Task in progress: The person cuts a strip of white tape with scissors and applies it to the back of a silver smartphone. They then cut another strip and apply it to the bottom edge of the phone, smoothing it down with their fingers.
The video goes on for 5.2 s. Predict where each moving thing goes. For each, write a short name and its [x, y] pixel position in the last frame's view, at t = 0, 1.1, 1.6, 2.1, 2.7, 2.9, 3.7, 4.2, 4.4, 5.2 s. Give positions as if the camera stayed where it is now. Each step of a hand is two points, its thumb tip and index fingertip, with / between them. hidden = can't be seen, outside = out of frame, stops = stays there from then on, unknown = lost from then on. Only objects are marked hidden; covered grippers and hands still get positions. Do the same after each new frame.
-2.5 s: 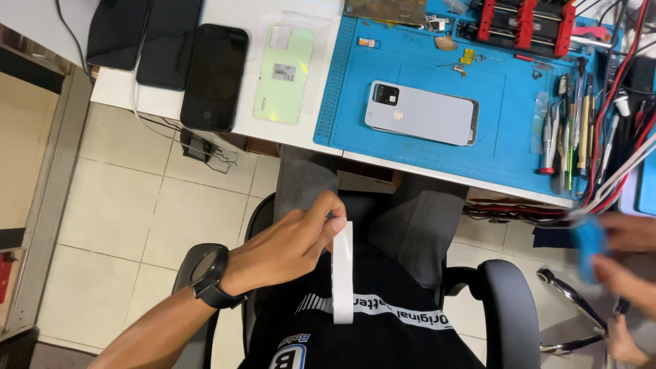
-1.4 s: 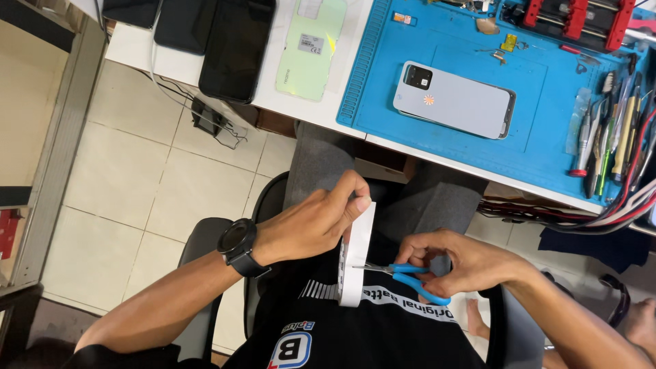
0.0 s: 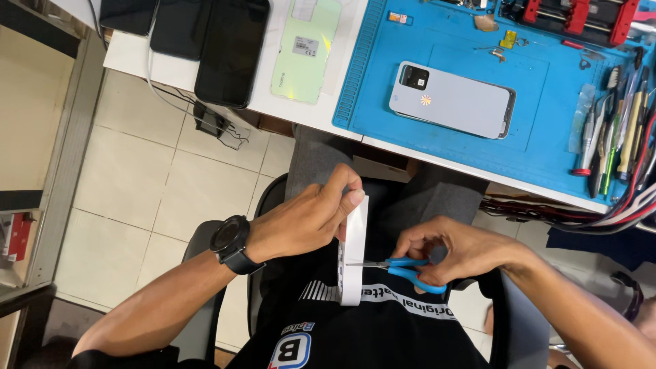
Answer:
blue-handled scissors: [398, 268] [439, 265] [478, 210] [489, 203] [479, 111] [474, 117] [445, 177] [446, 172] stops
roll of white tape: [350, 275] [362, 257] [342, 64] [336, 51] stops
wide piece of white tape: [356, 230] [363, 170] outside [422, 71] [439, 83] [430, 93] [410, 68] [414, 67] stops
left hand: [356, 197]/[358, 197] [378, 292]/[351, 194] [384, 103]/[372, 8] [424, 88]/[400, 37] [439, 103]/outside [426, 113]/[412, 82] [427, 101]/[405, 81] stops
right hand: [418, 296]/[397, 268] [444, 294]/[425, 258] [481, 235]/[460, 209] [488, 234]/[467, 196] [435, 137]/[479, 104] [430, 141]/[466, 107] [431, 212]/[425, 154] [430, 208]/[433, 151] [431, 207]/[432, 153] [426, 204]/[436, 151]

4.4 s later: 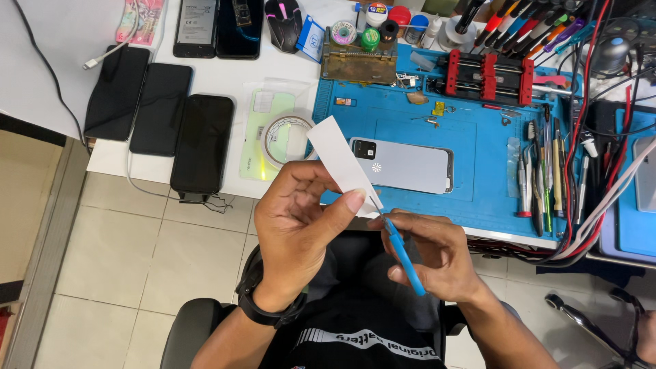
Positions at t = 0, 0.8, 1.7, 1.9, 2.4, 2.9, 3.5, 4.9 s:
blue-handled scissors: [395, 240] [394, 239] [391, 238] [391, 243] [389, 268] [447, 221] [450, 220] [389, 261]
wide piece of white tape: [343, 166] [342, 166] [342, 171] [342, 173] [328, 183] [347, 195] [351, 201] [347, 211]
left hand: [361, 193]/[339, 174] [361, 194]/[339, 176] [343, 187]/[338, 183] [343, 186]/[340, 188] [327, 197]/[327, 196] [353, 218]/[337, 209] [359, 215]/[346, 212] [357, 233]/[340, 223]
right hand: [386, 273]/[379, 224] [381, 271]/[381, 224] [381, 269]/[385, 225] [383, 275]/[381, 228] [389, 300]/[367, 247] [401, 259]/[410, 209] [404, 250]/[414, 206] [377, 293]/[369, 244]

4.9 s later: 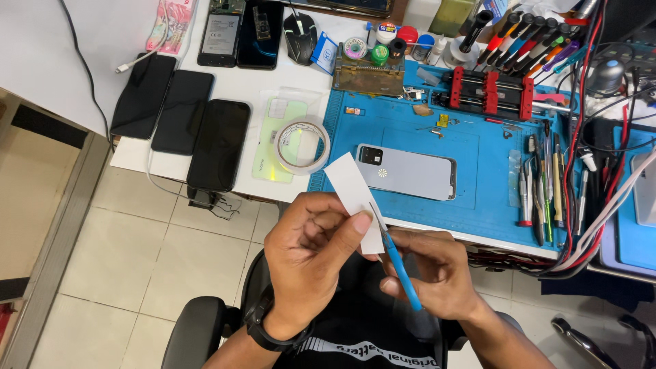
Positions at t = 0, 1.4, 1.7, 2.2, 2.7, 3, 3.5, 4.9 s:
blue-handled scissors: [393, 254] [384, 255] [378, 253] [370, 264] [371, 269] [368, 274] [367, 268] [361, 260]
wide piece of white tape: [356, 202] [355, 206] [350, 208] [342, 217] [338, 222] [338, 224] [344, 229] [339, 230]
left hand: [364, 222]/[349, 213] [351, 196]/[340, 205] [344, 197]/[337, 206] [336, 203]/[332, 211] [331, 204]/[329, 214] [330, 203]/[336, 209] [341, 216]/[338, 221] [339, 223]/[331, 231]
right hand: [381, 284]/[374, 238] [375, 280]/[378, 240] [372, 280]/[374, 238] [365, 287]/[365, 244] [368, 293]/[369, 246] [364, 296]/[366, 249] [359, 287]/[356, 250] [353, 282]/[356, 257]

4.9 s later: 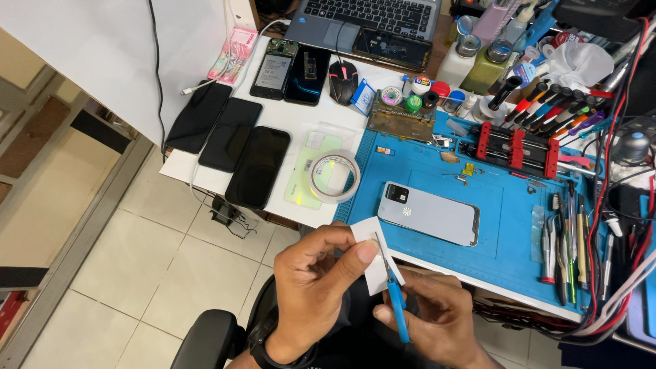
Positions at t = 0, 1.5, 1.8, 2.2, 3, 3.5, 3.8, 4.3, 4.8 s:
blue-handled scissors: [393, 285] [397, 284] [391, 280] [385, 283] [494, 253] [556, 242] stops
wide piece of white tape: [371, 255] [377, 265] [271, 162] [298, 157] [338, 134] [376, 148] [398, 160] [356, 185] [347, 185]
thin strip of white tape: hidden [397, 265] [375, 250] [371, 255] [401, 218] [431, 227] [440, 233] [395, 220] [392, 220]
left hand: [372, 248]/[363, 255] [379, 263]/[373, 263] [341, 246]/[281, 173] [361, 244]/[329, 178] [374, 208]/[335, 143] [401, 216]/[370, 156] [422, 225]/[389, 166] [377, 217]/[354, 186] [364, 215]/[347, 187]
right hand: [375, 309]/[380, 286] [380, 308]/[388, 268] [379, 299]/[383, 276] [377, 300]/[379, 273] [486, 276]/[499, 254] [564, 254]/[579, 223] [439, 243]/[437, 231] [408, 225]/[408, 228] [403, 223]/[406, 229]

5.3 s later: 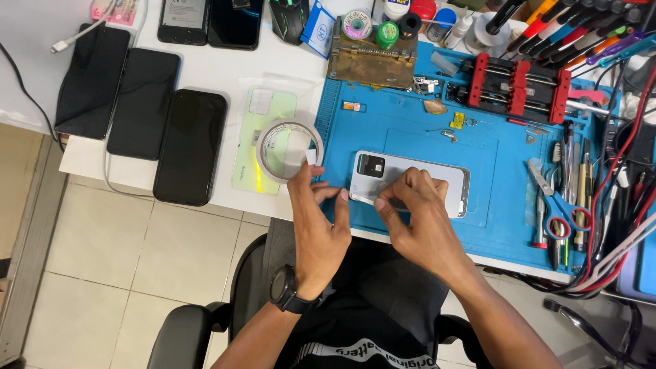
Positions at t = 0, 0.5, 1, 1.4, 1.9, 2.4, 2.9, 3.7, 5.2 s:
thin strip of white tape: [363, 200] [364, 201] [367, 202] [367, 200] [367, 200] [367, 200] [366, 200] [374, 202] [379, 204]
left hand: [340, 194]/[311, 158] [344, 193]/[313, 156] [351, 194]/[315, 156] [351, 193]/[313, 154] [351, 192]/[310, 153] [350, 191]/[310, 152] [351, 191]/[311, 153] [362, 197]/[321, 154] [360, 196]/[319, 152]
right hand: [377, 202]/[380, 209] [378, 203]/[381, 211] [379, 203]/[381, 211] [379, 203]/[382, 208] [376, 205]/[383, 209] [375, 205]/[382, 208] [375, 204]/[382, 208] [386, 205]/[387, 204] [399, 209]/[407, 214]

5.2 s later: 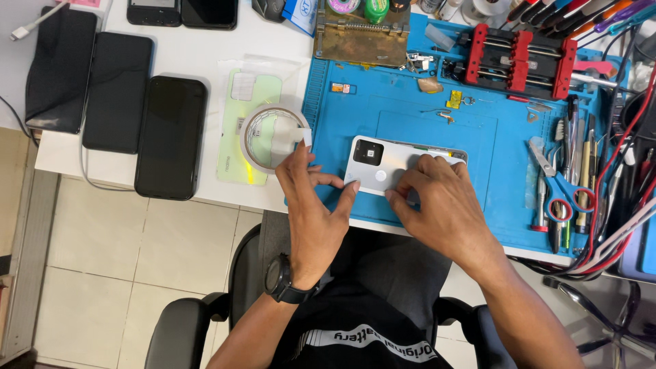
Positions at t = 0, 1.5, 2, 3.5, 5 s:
wide piece of white tape: [300, 135] [301, 136] [301, 135] [299, 134] [280, 170]
thin strip of white tape: [372, 192] [373, 192] [373, 192] [378, 194] [384, 213]
left hand: [352, 184]/[306, 140] [351, 183]/[306, 139] [350, 182]/[307, 139] [348, 182]/[306, 137] [342, 216]/[283, 177]
right hand: [393, 196]/[402, 200] [397, 197]/[403, 203] [397, 199]/[403, 204] [395, 221]/[386, 203] [453, 195]/[422, 217]

